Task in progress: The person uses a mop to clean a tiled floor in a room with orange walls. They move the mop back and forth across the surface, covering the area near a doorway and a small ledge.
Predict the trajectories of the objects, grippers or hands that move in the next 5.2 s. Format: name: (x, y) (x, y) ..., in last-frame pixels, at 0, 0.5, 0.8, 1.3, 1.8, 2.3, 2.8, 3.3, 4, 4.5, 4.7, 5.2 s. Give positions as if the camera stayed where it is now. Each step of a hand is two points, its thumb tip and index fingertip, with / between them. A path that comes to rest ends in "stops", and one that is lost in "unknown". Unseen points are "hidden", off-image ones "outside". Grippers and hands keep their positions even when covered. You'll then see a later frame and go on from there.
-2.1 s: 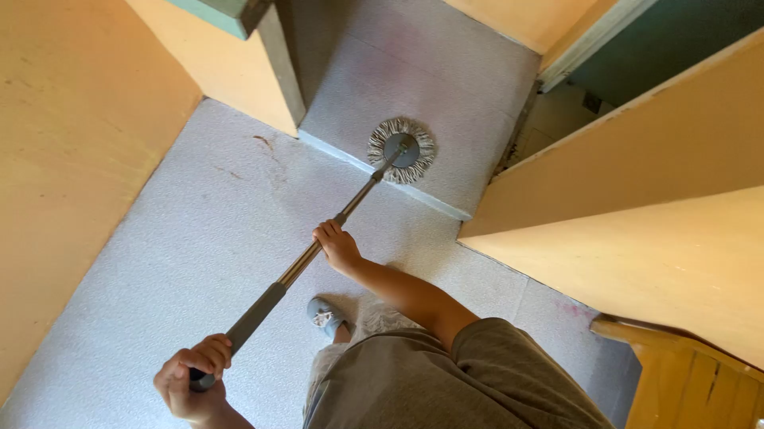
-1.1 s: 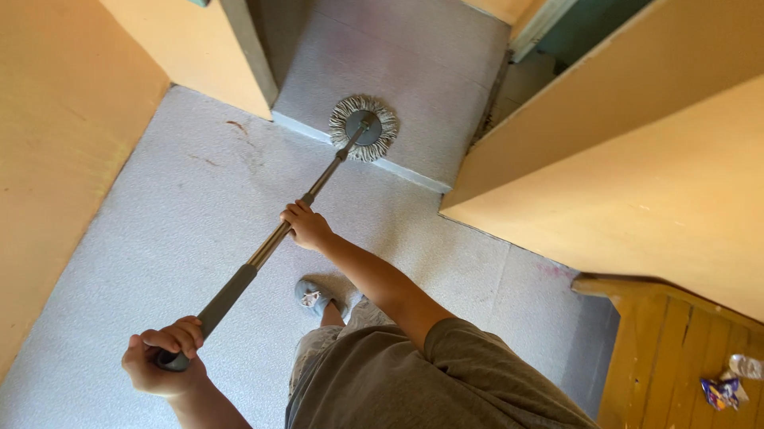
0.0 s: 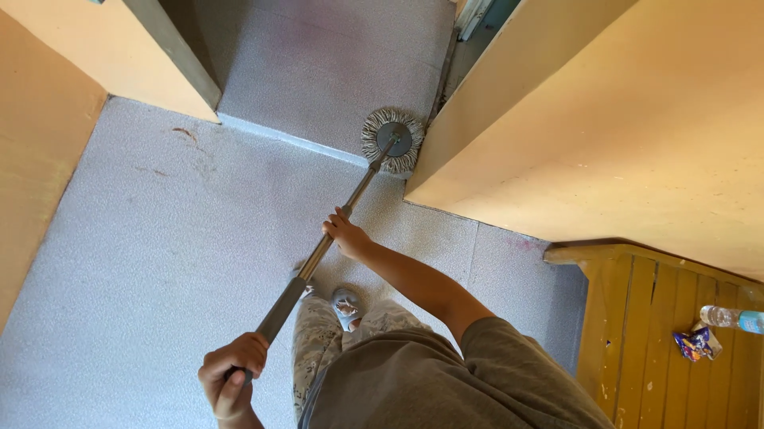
spin mop with gray and metal handle: (346, 211) (354, 149) (378, 87) (427, 17) (426, 5) (362, 66) (298, 155) (350, 48) outside (299, 58) (266, 101) (294, 73)
left hand: (240, 373)/(260, 376) (281, 247)/(297, 265) (337, 148)/(341, 175) (417, 56)/(418, 77) (408, 43)/(411, 63) (296, 125)/(297, 145) (190, 298)/(211, 289) (329, 120)/(336, 124) (366, 37)/(374, 43) (204, 115)/(236, 121) (145, 206)/(175, 213) (269, 152)/(282, 168)
right hand: (338, 237)/(325, 231) (351, 189)/(337, 180) (368, 134)/(363, 124) (419, 81)/(405, 56) (411, 70)/(407, 43) (344, 120)/(336, 106) (275, 211)/(272, 203) (342, 114)/(334, 85) (368, 64)/(360, 34) (281, 126)/(269, 109) (239, 205)/(217, 186) (292, 183)/(279, 159)

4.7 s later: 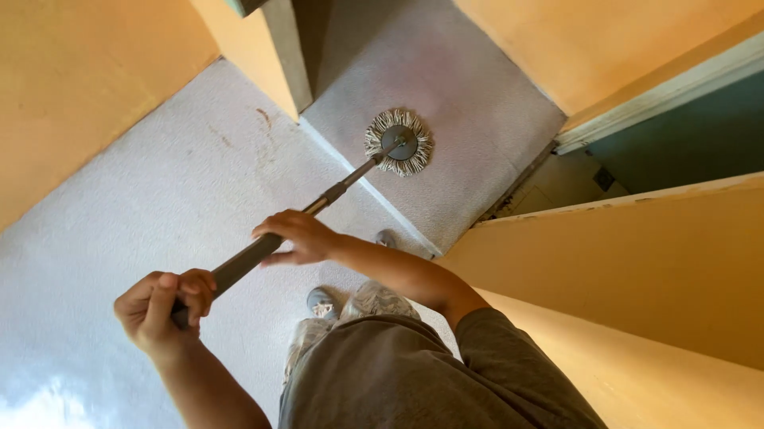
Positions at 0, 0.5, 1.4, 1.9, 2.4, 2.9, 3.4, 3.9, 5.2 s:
spin mop with gray and metal handle: (334, 193) (376, 166) (454, 68) (344, 119) (283, 157) (349, 49) outside (358, 44) (340, 47)
left hand: (168, 277)/(191, 291) (312, 242)/(315, 263) (412, 119)/(417, 133) (234, 172)/(258, 190) (155, 258)/(169, 273) (283, 119)/(294, 129) (376, 44)/(383, 58) (323, 109)/(336, 131) (339, 115)/(351, 139)
right hand: (261, 266)/(253, 240) (322, 256)/(323, 224) (409, 137)/(410, 109) (281, 203)/(274, 175) (218, 265)/(208, 237) (304, 136)/(299, 98) (379, 68)/(379, 37) (327, 129)/(344, 84) (340, 130)/(324, 105)

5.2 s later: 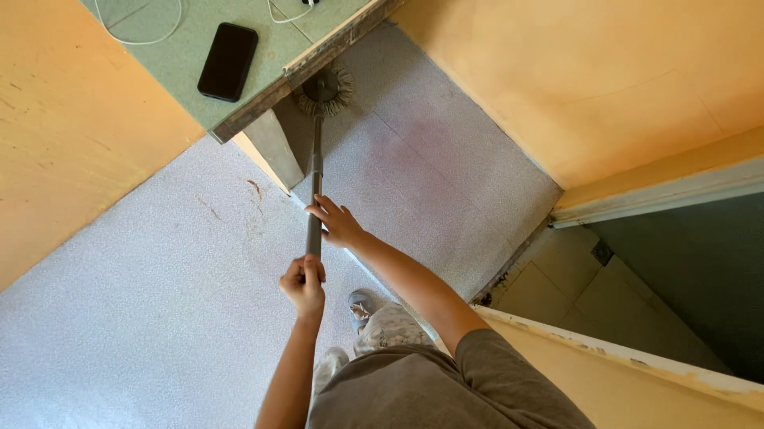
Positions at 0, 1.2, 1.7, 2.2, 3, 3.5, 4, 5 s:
spin mop with gray and metal handle: (318, 163) (210, 329) (287, 235) (415, 145) (288, 258) (265, 300) (395, 213) (349, 269)
left hand: (308, 252)/(322, 273) outside (87, 357)/(111, 356) (355, 198)/(364, 214) (33, 385)/(73, 389) outside (305, 272)/(313, 284) (216, 355)/(227, 375)
right hand: (320, 230)/(304, 208) (163, 386)/(156, 373) (246, 275)/(239, 267) (377, 206)/(386, 177) (238, 299)/(231, 284) (200, 349)/(203, 329) (361, 247)/(363, 222) (315, 286)/(314, 281)

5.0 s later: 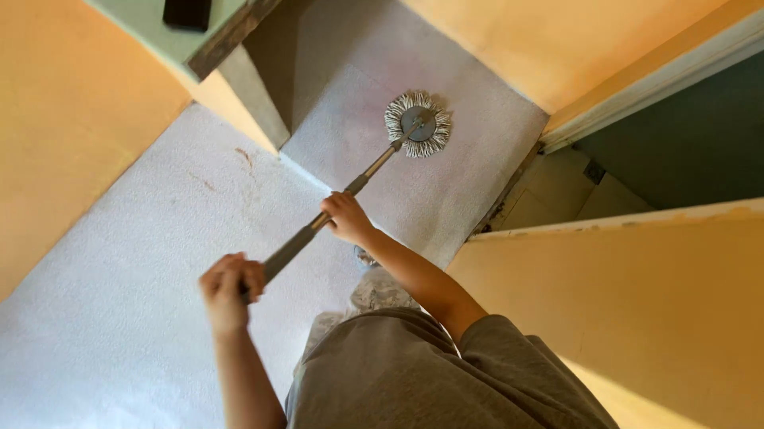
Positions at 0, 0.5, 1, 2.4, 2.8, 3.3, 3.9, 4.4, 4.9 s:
spin mop with gray and metal handle: (356, 186) (274, 303) (340, 239) (366, 227) (309, 294) (398, 240) (510, 162) (499, 174) (409, 232)
left hand: (244, 260)/(258, 276) outside (172, 337)/(193, 346) (218, 284)/(229, 301) (38, 401)/(91, 399) (271, 306)/(279, 323) (468, 213)/(465, 229) (453, 223)/(454, 240) (292, 299)/(292, 317)
right hand: (326, 220)/(324, 213) (227, 349)/(219, 339) (302, 276)/(291, 260) (312, 261)/(307, 245) (252, 324)/(229, 318) (359, 263)/(344, 253) (467, 208)/(471, 184) (460, 214)/(460, 191) (380, 244)/(377, 238)

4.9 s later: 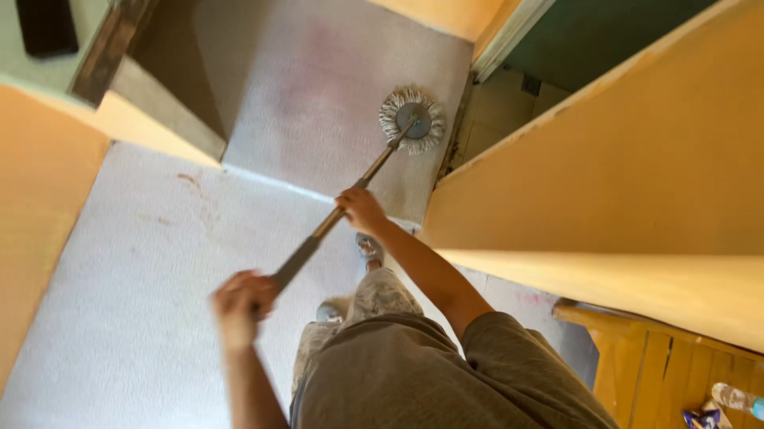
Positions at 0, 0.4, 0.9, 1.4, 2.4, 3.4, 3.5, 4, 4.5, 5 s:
spin mop with gray and metal handle: (359, 187) (299, 283) (223, 279) (126, 264) (293, 281) (145, 256) (144, 255) (220, 249) (301, 216) (212, 180)
left hand: (259, 284)/(267, 300) outside outside outside (71, 383)/(94, 401) outside outside outside/(0, 411) (127, 287)/(127, 314) (51, 329)/(77, 344)
right hand: (341, 212)/(335, 207) (275, 312)/(274, 298) (215, 318)/(202, 304) (147, 296)/(139, 296) (289, 293)/(278, 285) (169, 267)/(166, 269) (164, 271)/(161, 269) (222, 268)/(214, 255) (296, 230)/(293, 222) (224, 211)/(215, 208)

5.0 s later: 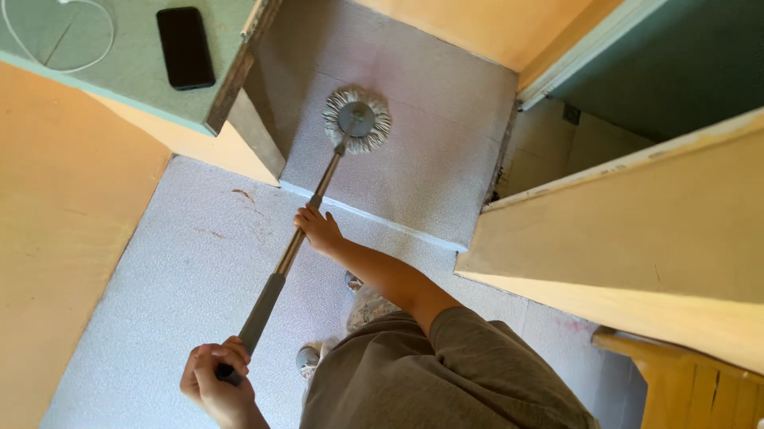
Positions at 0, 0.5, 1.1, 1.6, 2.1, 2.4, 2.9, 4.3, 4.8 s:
spin mop with gray and metal handle: (314, 203) (293, 186) (415, 183) (399, 167) (319, 152) (309, 152) (392, 141) (324, 88) (341, 127)
left hand: (204, 347)/(227, 362) (187, 322)/(210, 345) (314, 239)/(323, 260) (309, 246)/(323, 267) (273, 264)/(292, 281) (232, 254)/(250, 274) (305, 193)/(311, 209) (320, 170)/(327, 193) (330, 224)/(339, 249)
right hand: (304, 229)/(297, 226) (282, 225)/(275, 216) (389, 212)/(389, 193) (371, 205)/(377, 176) (306, 204)/(296, 192) (294, 204)/(282, 194) (364, 181)/(355, 167) (308, 139)/(317, 114) (325, 168)/(320, 174)

